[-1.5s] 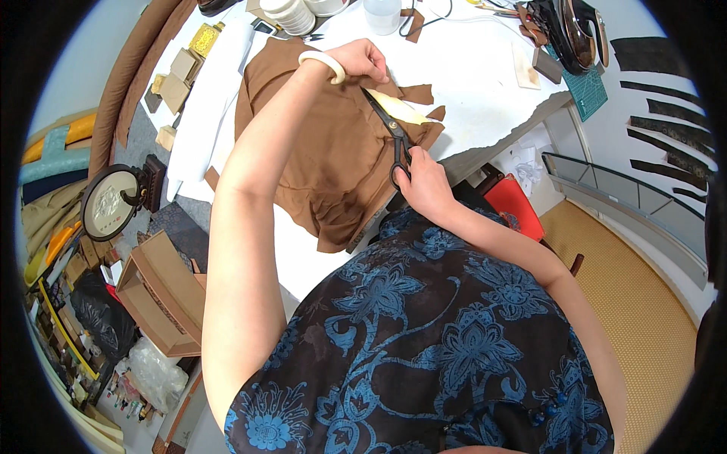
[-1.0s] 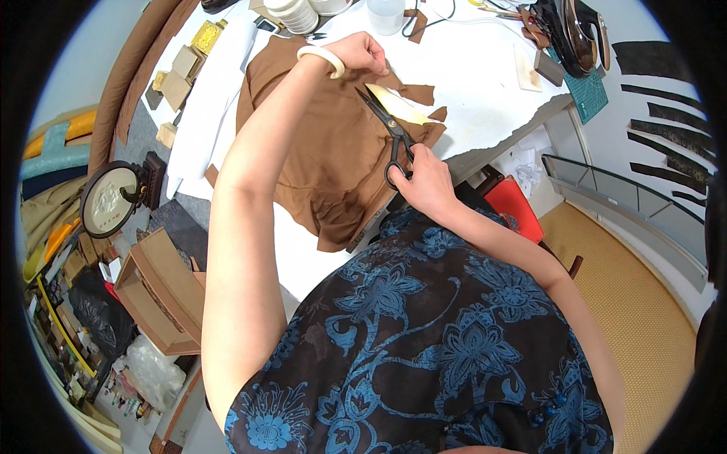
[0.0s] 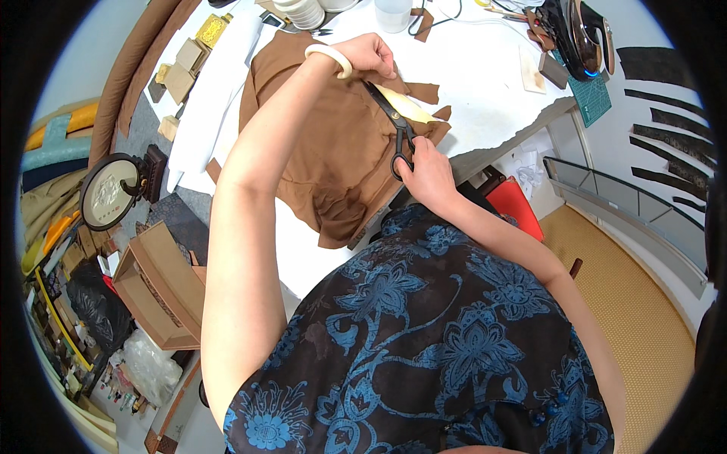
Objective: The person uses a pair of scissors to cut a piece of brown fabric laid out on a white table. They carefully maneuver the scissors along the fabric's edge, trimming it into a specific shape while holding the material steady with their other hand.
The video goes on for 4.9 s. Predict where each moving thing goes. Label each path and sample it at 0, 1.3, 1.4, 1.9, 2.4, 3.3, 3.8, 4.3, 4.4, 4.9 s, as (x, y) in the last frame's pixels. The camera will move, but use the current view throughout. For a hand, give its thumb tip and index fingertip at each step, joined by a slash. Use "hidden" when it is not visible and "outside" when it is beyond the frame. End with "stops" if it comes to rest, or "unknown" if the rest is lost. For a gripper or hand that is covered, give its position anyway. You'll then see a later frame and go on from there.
black tailor's scissors: (399, 123) (393, 112) (393, 111) (397, 108) (395, 104) (395, 99) (393, 93) (384, 90) (384, 89) (381, 85)
left hand: (392, 78)/(386, 79) (389, 61)/(380, 62) (389, 61)/(380, 63) (387, 63)/(379, 65) (385, 60)/(377, 63) (384, 58)/(376, 61) (382, 52)/(375, 56) (378, 43)/(369, 46) (378, 42)/(369, 46) (378, 37)/(370, 40)
right hand: (400, 161)/(416, 147) (395, 146)/(412, 136) (396, 144)/(412, 134) (406, 146)/(421, 132) (406, 141)/(419, 126) (406, 135)/(419, 117) (406, 128)/(413, 109) (397, 124)/(409, 103) (396, 122)/(407, 101) (396, 119)/(403, 101)

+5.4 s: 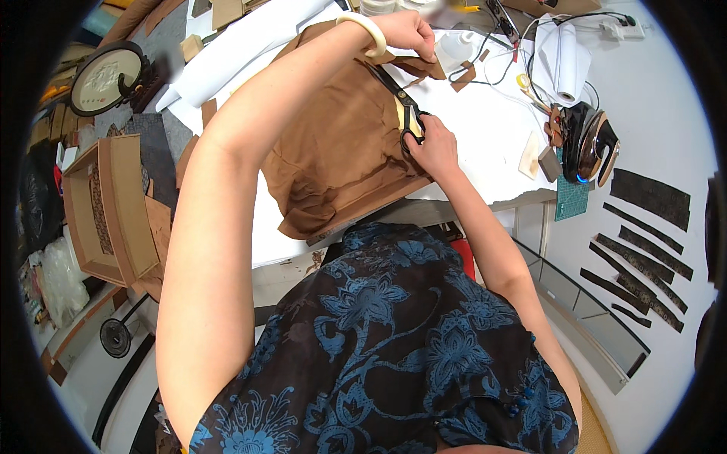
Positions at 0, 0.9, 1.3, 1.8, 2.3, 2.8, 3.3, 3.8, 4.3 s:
black tailor's scissors: (407, 102) (403, 83) (401, 80) (397, 75) (398, 79) (394, 76) (394, 70) (400, 68) (384, 60)
left hand: (429, 59)/(422, 59) (423, 36)/(415, 37) (406, 19)/(401, 11) (411, 22)/(405, 24) (335, 25)/(332, 17) (341, 34)/(327, 28) (332, 29)/(329, 27) stops
right hand: (406, 135)/(420, 122) (412, 116)/(421, 99) (416, 111)/(422, 93) (412, 107)/(416, 86) (412, 109)/(418, 93) (412, 110)/(418, 88) (416, 102)/(416, 77) (423, 96)/(420, 74) (409, 88)/(406, 66)

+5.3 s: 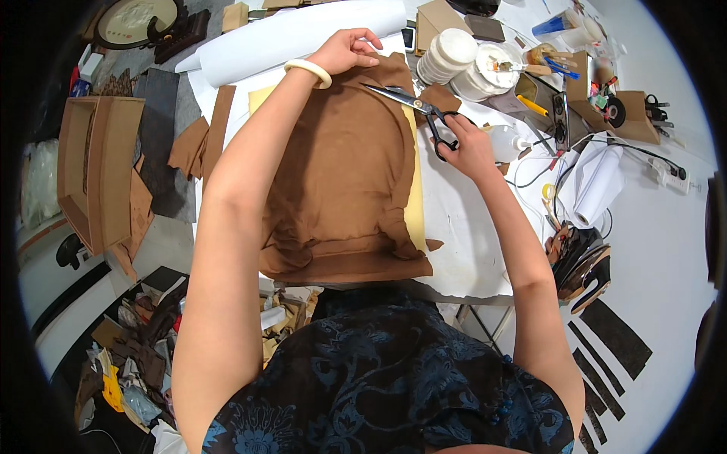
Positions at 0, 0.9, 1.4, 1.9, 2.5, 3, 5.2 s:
black tailor's scissors: (423, 107) (415, 94) (417, 93) (420, 91) (412, 85) (411, 85) (386, 78)
left hand: (375, 63)/(379, 52) (378, 67)/(378, 57) (368, 60)/(368, 52) (352, 75)/(343, 72) (347, 57)/(343, 56) (349, 55)/(346, 56) (299, 79)/(299, 78)
right hand: (442, 143)/(446, 119) (442, 129)/(441, 105) (444, 123)/(442, 100) (446, 122)/(447, 99) (442, 114)/(438, 89) (440, 113)/(436, 90) (416, 105)/(413, 80)

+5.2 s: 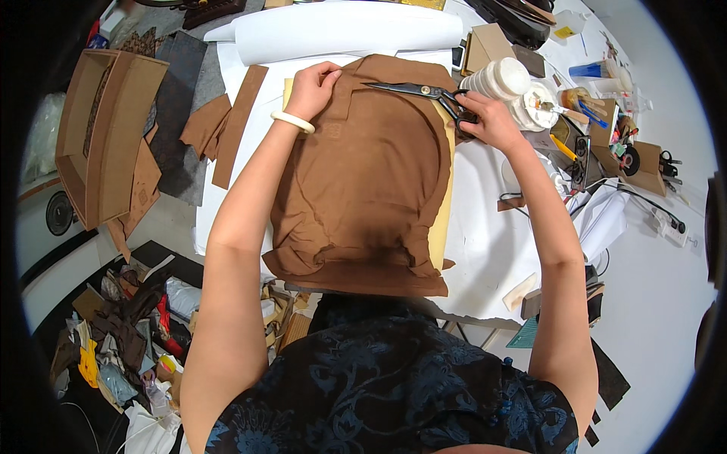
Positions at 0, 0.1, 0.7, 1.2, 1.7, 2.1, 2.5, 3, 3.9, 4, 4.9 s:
black tailor's scissors: (431, 92) (429, 91) (427, 90) (420, 90) (412, 87) (421, 89) (417, 87) (422, 87) stops
left hand: (340, 74)/(338, 73) (340, 73)/(338, 72) (360, 101)/(344, 64) (329, 87)/(330, 80) (325, 77)/(317, 65) (346, 76)/(338, 75) (342, 73)/(334, 64) (344, 74)/(336, 63) (364, 78)/(354, 57) (365, 79)/(356, 57) (345, 75)/(342, 53)
right hand: (455, 125)/(457, 99) (455, 125)/(455, 99) (451, 123)/(454, 99) (444, 121)/(445, 96) (439, 117)/(439, 92) (446, 122)/(447, 95) (445, 119)/(444, 92) (450, 117)/(450, 92) stops

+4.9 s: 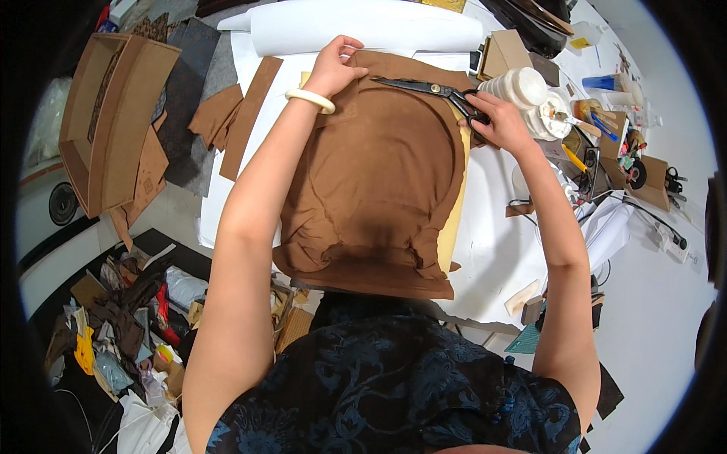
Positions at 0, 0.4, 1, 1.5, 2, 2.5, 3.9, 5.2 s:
black tailor's scissors: (440, 91) (430, 87) (430, 90) (431, 90) (430, 89) (426, 85) (422, 83) (411, 72)
left hand: (362, 71)/(361, 49) (350, 72)/(353, 47) (349, 106)/(341, 82) (322, 95)/(314, 89) (283, 86)/(277, 88) (365, 76)/(350, 69) (366, 63)/(355, 64) (315, 72)/(289, 72)
right hand: (468, 121)/(467, 98) (458, 116)/(458, 91) (458, 120)/(458, 94) (463, 120)/(459, 93) (461, 119)/(458, 92) (455, 116)/(454, 89) (454, 114)/(450, 84) (449, 91)/(440, 67)

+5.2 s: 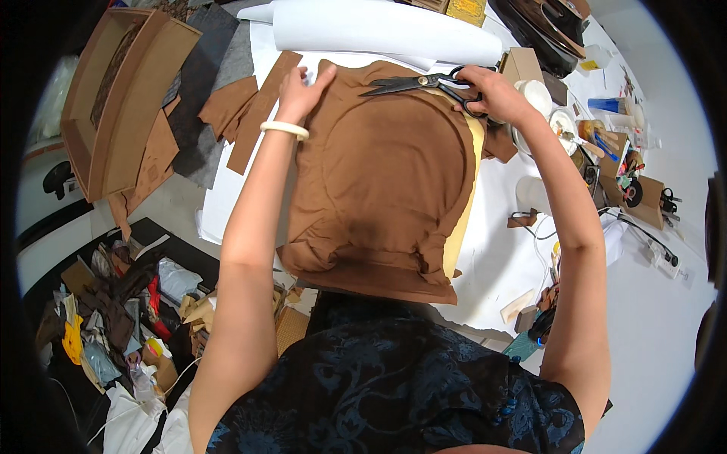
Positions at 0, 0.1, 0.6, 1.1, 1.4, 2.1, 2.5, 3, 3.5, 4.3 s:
black tailor's scissors: (428, 82) (426, 80) (419, 76) (416, 74) (416, 74) (408, 73) (402, 68) (403, 68) (394, 71) (375, 73)
left hand: (333, 73)/(304, 70) (337, 85)/(309, 80) (326, 85)/(315, 85) (331, 83)/(324, 75) (330, 83)/(323, 74) (330, 84)/(323, 74) (329, 84)/(320, 79) stops
right hand: (464, 103)/(457, 79) (460, 102)/(455, 79) (452, 96)/(444, 70) (457, 92)/(441, 66) (449, 92)/(441, 69) (439, 95)/(433, 64) (434, 84)/(424, 57) (441, 74)/(425, 56) (430, 77)/(416, 56) (409, 74)/(394, 55)

